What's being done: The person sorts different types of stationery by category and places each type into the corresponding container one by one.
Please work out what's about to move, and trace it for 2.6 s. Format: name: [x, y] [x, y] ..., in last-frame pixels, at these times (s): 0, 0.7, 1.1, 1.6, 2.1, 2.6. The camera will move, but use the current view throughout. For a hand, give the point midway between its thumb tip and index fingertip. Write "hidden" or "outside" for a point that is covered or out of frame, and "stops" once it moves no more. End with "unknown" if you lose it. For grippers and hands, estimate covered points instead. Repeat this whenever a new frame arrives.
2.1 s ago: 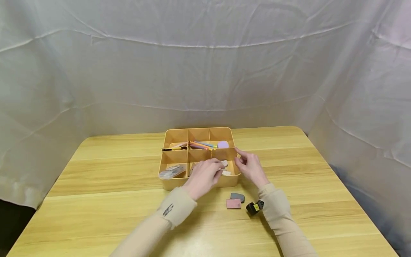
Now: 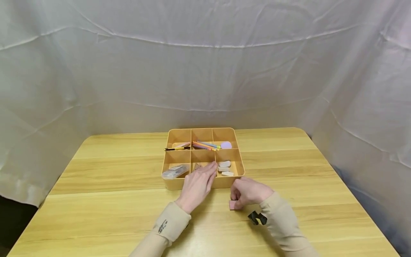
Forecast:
pink eraser: hidden [234, 207] [233, 205] [235, 197] [232, 173] [228, 162]

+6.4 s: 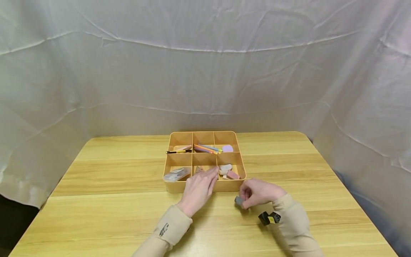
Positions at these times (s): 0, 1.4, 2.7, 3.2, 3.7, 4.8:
gray eraser: [240, 202] [242, 179] [238, 166] [237, 167] [236, 167] [234, 168]
right hand: [246, 205] [246, 185] [239, 171] [236, 171] [235, 172] [233, 173]

